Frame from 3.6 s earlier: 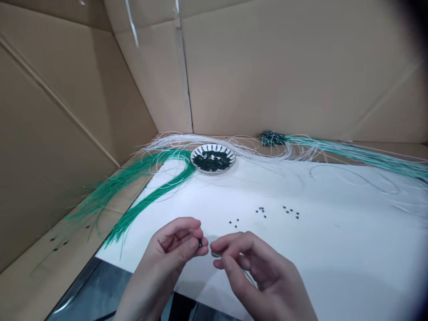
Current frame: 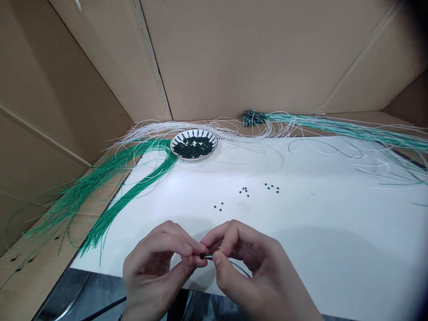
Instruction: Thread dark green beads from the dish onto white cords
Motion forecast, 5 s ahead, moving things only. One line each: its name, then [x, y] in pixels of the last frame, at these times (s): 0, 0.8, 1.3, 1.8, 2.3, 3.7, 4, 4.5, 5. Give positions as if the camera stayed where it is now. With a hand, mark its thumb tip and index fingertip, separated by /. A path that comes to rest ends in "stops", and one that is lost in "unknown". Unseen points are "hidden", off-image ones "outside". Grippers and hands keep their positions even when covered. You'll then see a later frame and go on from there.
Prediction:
green and white cord pair: [210, 257] [222, 275] [245, 308] outside outside [225, 235] [225, 235] [228, 235] [228, 255]
dark green bead: [203, 256] [215, 275] [233, 315] outside outside [220, 233] [219, 232] [219, 233] [221, 253]
left hand: [203, 254]/[197, 256] [214, 272]/[210, 280] [239, 318]/[215, 313] outside outside [223, 237]/[214, 226] [223, 236]/[214, 223] [217, 232]/[209, 227] [219, 251]/[208, 255]
right hand: [213, 260]/[225, 269] [221, 277]/[238, 289] [241, 316]/[243, 320] outside outside [221, 234]/[221, 243] [222, 230]/[223, 242] [224, 233]/[227, 243] [235, 256]/[231, 267]

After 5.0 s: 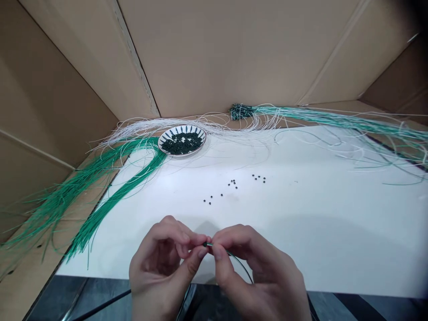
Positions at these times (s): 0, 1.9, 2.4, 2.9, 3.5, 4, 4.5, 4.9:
green and white cord pair: [211, 245] outside outside outside [228, 305] [223, 296] [220, 292] outside
dark green bead: [205, 244] outside hidden outside [203, 296] hidden hidden hidden

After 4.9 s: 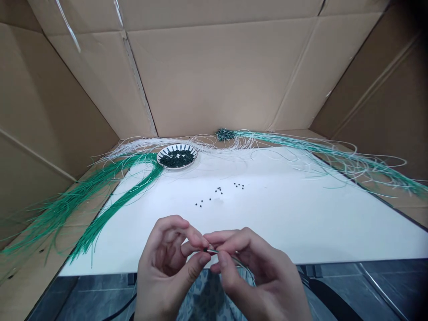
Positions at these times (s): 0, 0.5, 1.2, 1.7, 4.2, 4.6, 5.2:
green and white cord pair: [214, 252] [214, 256] [216, 256] [218, 255] [253, 223] [251, 220] [248, 215]
left hand: [214, 246]/[188, 227] [214, 249]/[188, 229] [203, 252]/[176, 223] [202, 256]/[184, 224] [202, 177]/[198, 173] [179, 157]/[175, 153] [222, 205]/[213, 207]
right hand: [217, 251]/[216, 263] [221, 259]/[217, 273] [224, 263]/[218, 274] [225, 263]/[219, 272] [260, 226]/[257, 240] unknown

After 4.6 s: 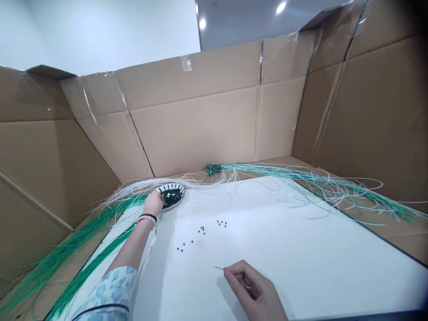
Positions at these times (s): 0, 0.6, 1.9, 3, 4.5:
green and white cord pair: [212, 267] [202, 261] [147, 310] [157, 309] [158, 310]
dark green bead: hidden hidden [135, 301] [151, 302] [141, 305]
left hand: [169, 198]/[167, 194] [187, 251]/[184, 253] [144, 304]/[136, 304] [161, 308]/[152, 301] [145, 307]/[147, 303]

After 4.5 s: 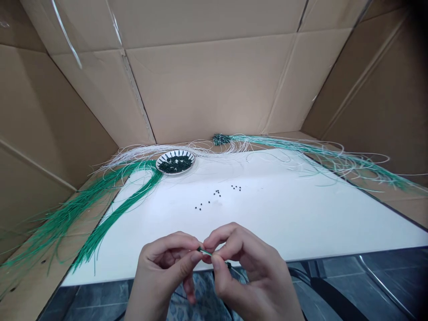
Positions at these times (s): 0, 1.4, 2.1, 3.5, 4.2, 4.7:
green and white cord pair: [208, 253] [209, 257] [211, 246] [252, 223] [229, 226] [205, 245]
dark green bead: [196, 208] [196, 208] [196, 208] hidden hidden [191, 241]
dark green bead: [201, 204] [201, 204] [201, 204] hidden hidden [194, 246]
dark green bead: [200, 210] [200, 210] [200, 210] hidden hidden [192, 244]
left hand: [210, 250]/[200, 248] [212, 254]/[205, 257] [214, 243]/[211, 256] [203, 203]/[204, 209] [210, 219]/[208, 221] [199, 242]/[194, 240]
right hand: [214, 258]/[216, 275] [213, 262]/[220, 277] [214, 250]/[215, 258] [257, 222]/[253, 232] [233, 225]/[233, 234] [209, 251]/[213, 257]

